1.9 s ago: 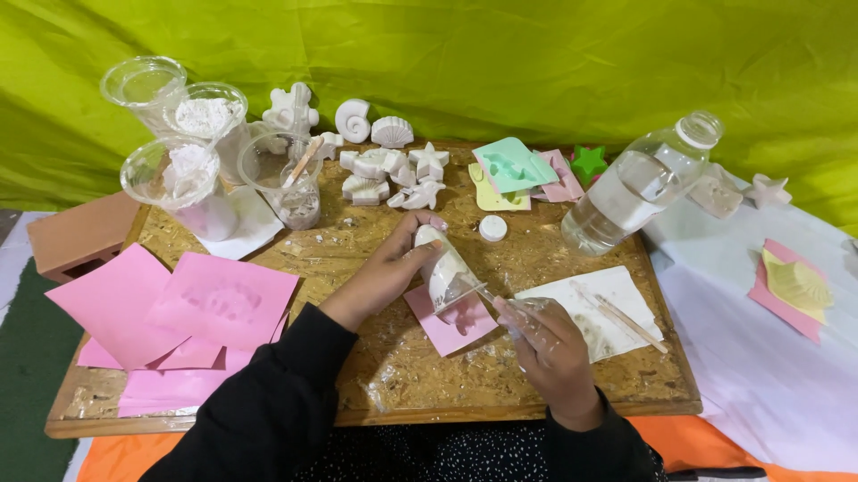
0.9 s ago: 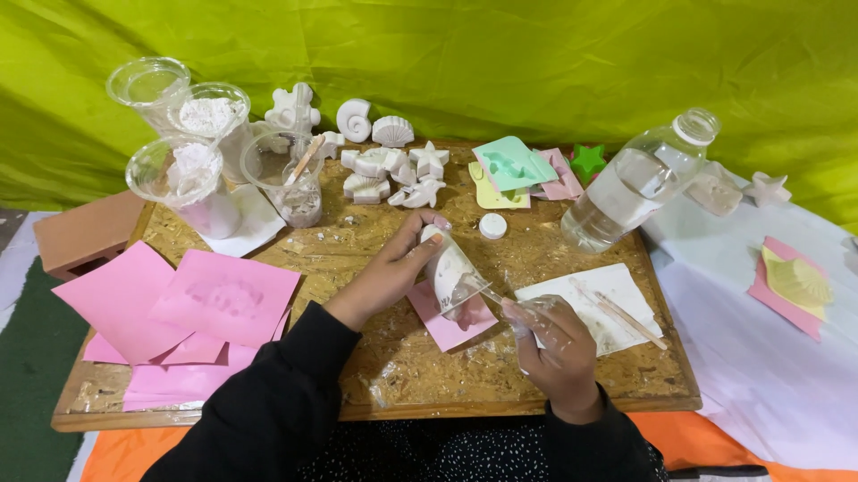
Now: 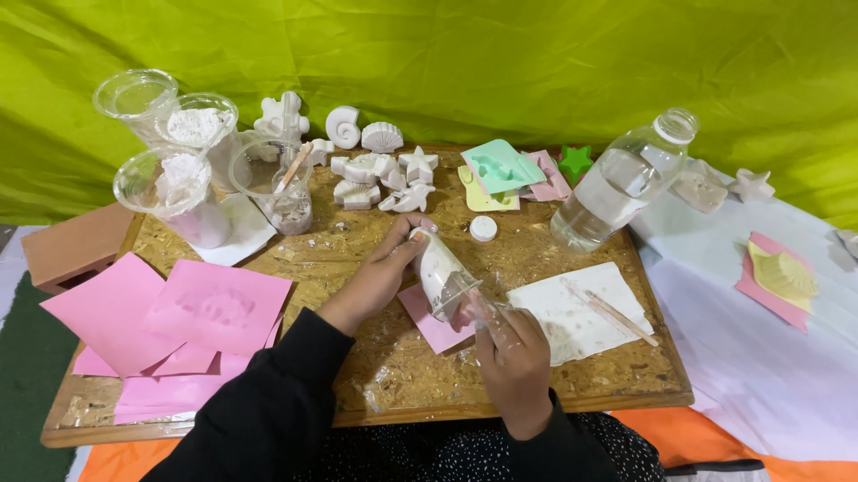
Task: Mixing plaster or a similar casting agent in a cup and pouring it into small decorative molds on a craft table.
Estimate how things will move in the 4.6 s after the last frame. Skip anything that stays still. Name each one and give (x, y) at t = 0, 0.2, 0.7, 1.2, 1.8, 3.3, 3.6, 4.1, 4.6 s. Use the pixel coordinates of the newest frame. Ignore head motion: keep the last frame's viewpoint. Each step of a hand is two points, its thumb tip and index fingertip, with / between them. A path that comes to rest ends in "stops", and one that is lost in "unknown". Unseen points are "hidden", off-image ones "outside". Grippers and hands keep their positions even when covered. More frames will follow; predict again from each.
plaster-coated plastic spoon: (469, 297) (462, 291) (489, 301) (463, 294) (477, 300) (495, 304) (465, 290) (479, 302) (490, 311)
left hand: (423, 238)/(432, 238) (419, 236)/(427, 232) (420, 235)/(428, 235) (414, 234)/(424, 232) (419, 235)/(430, 237) (414, 230)/(427, 231) (414, 230)/(423, 231) stops
right hand: (482, 319)/(482, 308) (475, 320)/(474, 318) (522, 332)/(512, 314) (487, 322)/(482, 305) (509, 324)/(494, 305) (533, 336)/(526, 327) (485, 317)/(482, 310) (514, 334)/(505, 319) (523, 349)/(519, 335)

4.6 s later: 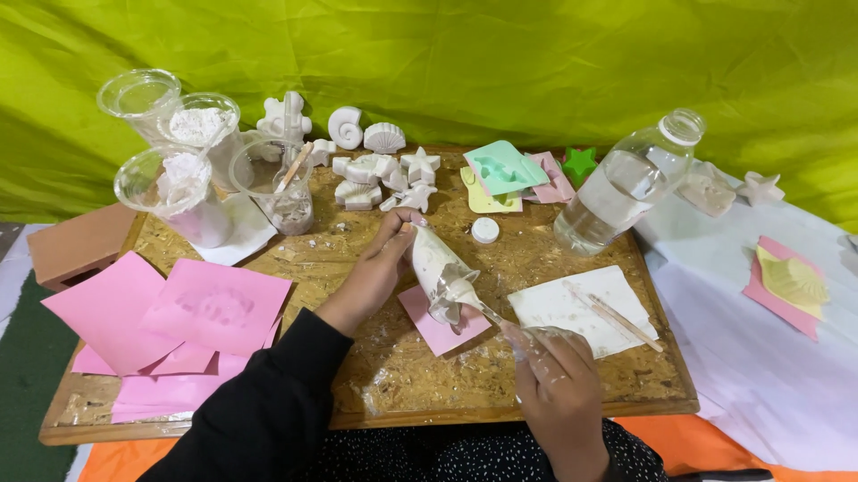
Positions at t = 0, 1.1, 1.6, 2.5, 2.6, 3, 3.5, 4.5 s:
clear plastic cup of wet plaster: (440, 266) (442, 266) (442, 265) (440, 267) (440, 266) (436, 260) (429, 251) (426, 244)
plaster-coated plastic spoon: (491, 313) (462, 275) (469, 283) (494, 318) (498, 322) (498, 331) (479, 323) (472, 317)
left hand: (412, 228)/(422, 230) (404, 227)/(413, 230) (409, 224)/(419, 230) (409, 224)/(418, 226) (408, 223)/(418, 226) (403, 220)/(414, 224) (390, 214)/(399, 213) (388, 213)/(395, 199)
right hand: (524, 352)/(520, 338) (519, 452)/(509, 437) (509, 322)/(501, 306) (534, 351)/(515, 322) (540, 354)/(520, 328) (542, 363)/(532, 352) (518, 355)/(502, 332) (487, 350)/(494, 334)

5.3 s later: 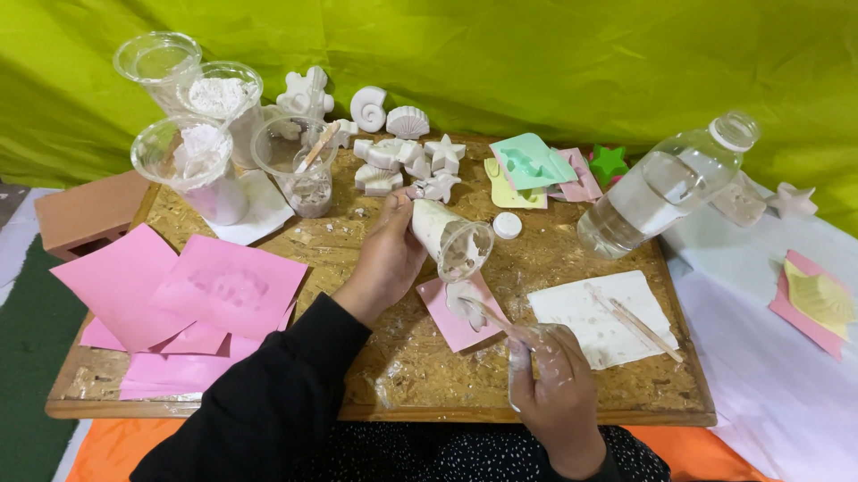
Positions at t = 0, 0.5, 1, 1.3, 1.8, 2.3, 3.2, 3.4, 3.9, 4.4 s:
right hand: (520, 345)/(523, 331) (522, 348)/(529, 338) (524, 345)/(520, 328) (530, 343)/(525, 331) (537, 343)/(531, 337) (525, 343)/(519, 335) (527, 342)/(524, 338) (531, 344)/(526, 340) (529, 351)/(526, 345) (563, 365)/(556, 354)

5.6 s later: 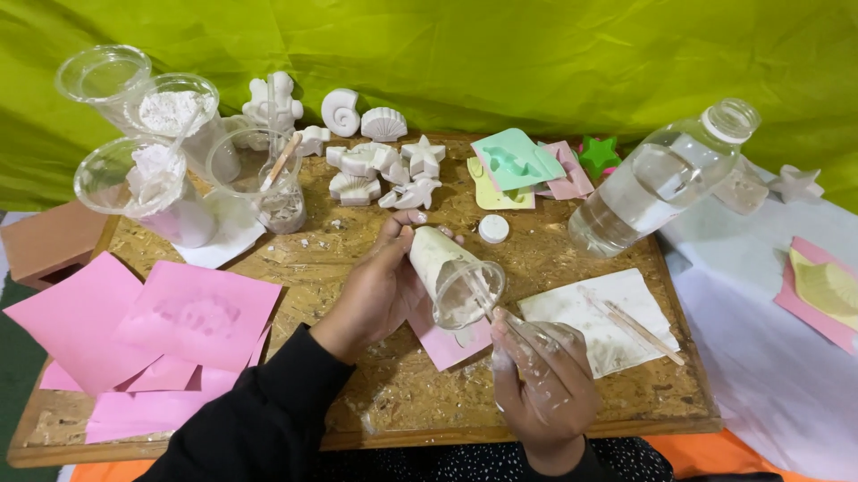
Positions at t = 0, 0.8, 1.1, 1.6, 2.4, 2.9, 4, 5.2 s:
clear plastic cup of wet plaster: (454, 276) (452, 280) (451, 279) (447, 273) (450, 274) (451, 278) (442, 271) (425, 254)
plaster-coated plastic spoon: (484, 300) (485, 309) (485, 313) (508, 311) (509, 329) (511, 332) (511, 342) (498, 338)
left hand: (410, 233)/(417, 228) (413, 230)/(424, 227) (411, 230)/(423, 228) (413, 233)/(421, 224) (417, 234)/(425, 232) (417, 234)/(427, 234) (408, 230)/(418, 228) (375, 213)/(390, 205)
right hand: (503, 342)/(505, 334) (515, 335)/(508, 324) (521, 339)/(515, 331) (564, 343)/(555, 345) (574, 364)/(556, 353) (578, 367)/(554, 361) (578, 373)/(555, 370) (542, 374)/(535, 363)

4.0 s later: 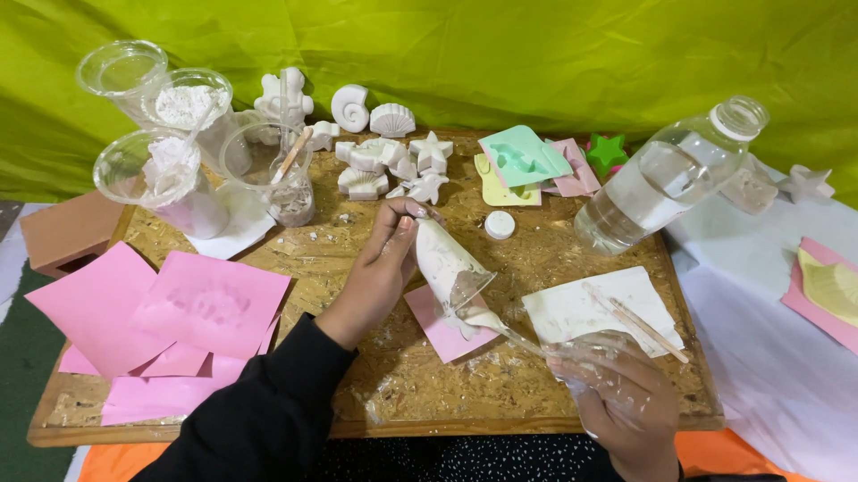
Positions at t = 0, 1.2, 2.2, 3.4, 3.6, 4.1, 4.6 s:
clear plastic cup of wet plaster: (448, 265) (431, 248) (432, 250) (460, 277) stops
plaster-coated plastic spoon: (515, 336) (502, 331) (524, 320) (482, 316) (489, 315) (474, 313) (489, 321)
left hand: (414, 224)/(424, 222) (382, 207)/(397, 200) (390, 211)/(406, 208) (423, 232)/(430, 225) (422, 231)/(428, 226) (427, 233)/(431, 231) (420, 227)/(427, 225)
right hand: (581, 367)/(558, 363) (545, 367)/(538, 356) (586, 387)/(582, 377) (510, 353)/(502, 339) (527, 340)/(516, 335) (511, 359)/(512, 341) (536, 356)/(528, 340)

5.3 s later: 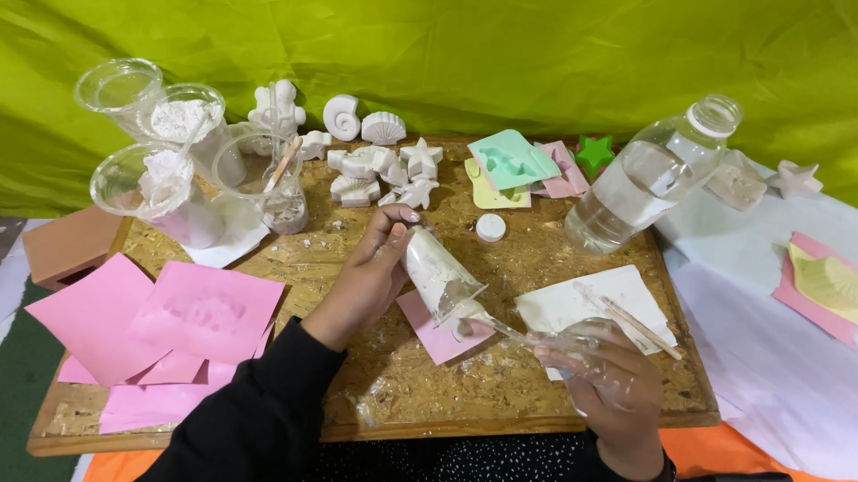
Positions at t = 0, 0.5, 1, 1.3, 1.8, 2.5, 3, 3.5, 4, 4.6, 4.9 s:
clear plastic cup of wet plaster: (440, 274) (440, 272) (436, 264) (431, 257) (431, 258) (433, 259) (426, 247) stops
plaster-coated plastic spoon: (503, 328) (504, 330) (503, 336) (498, 333) (503, 330) (506, 332) (490, 332) (493, 330) (474, 332) (471, 339) (467, 338)
left hand: (407, 231)/(412, 224) (402, 227)/(413, 225) (396, 223)/(407, 222) (385, 216)/(396, 212) (383, 215)/(396, 215) (389, 218)/(399, 216) (375, 211)/(384, 207) stops
right hand: (563, 358)/(550, 350) (571, 362)/(560, 353) (563, 359)/(549, 355) (545, 352)/(532, 350) (567, 356)/(549, 357) (583, 356)/(558, 364) (542, 356)/(521, 349) (546, 355)/(524, 346) (514, 366)/(492, 357) (506, 375)/(486, 364) (501, 378)/(482, 363)

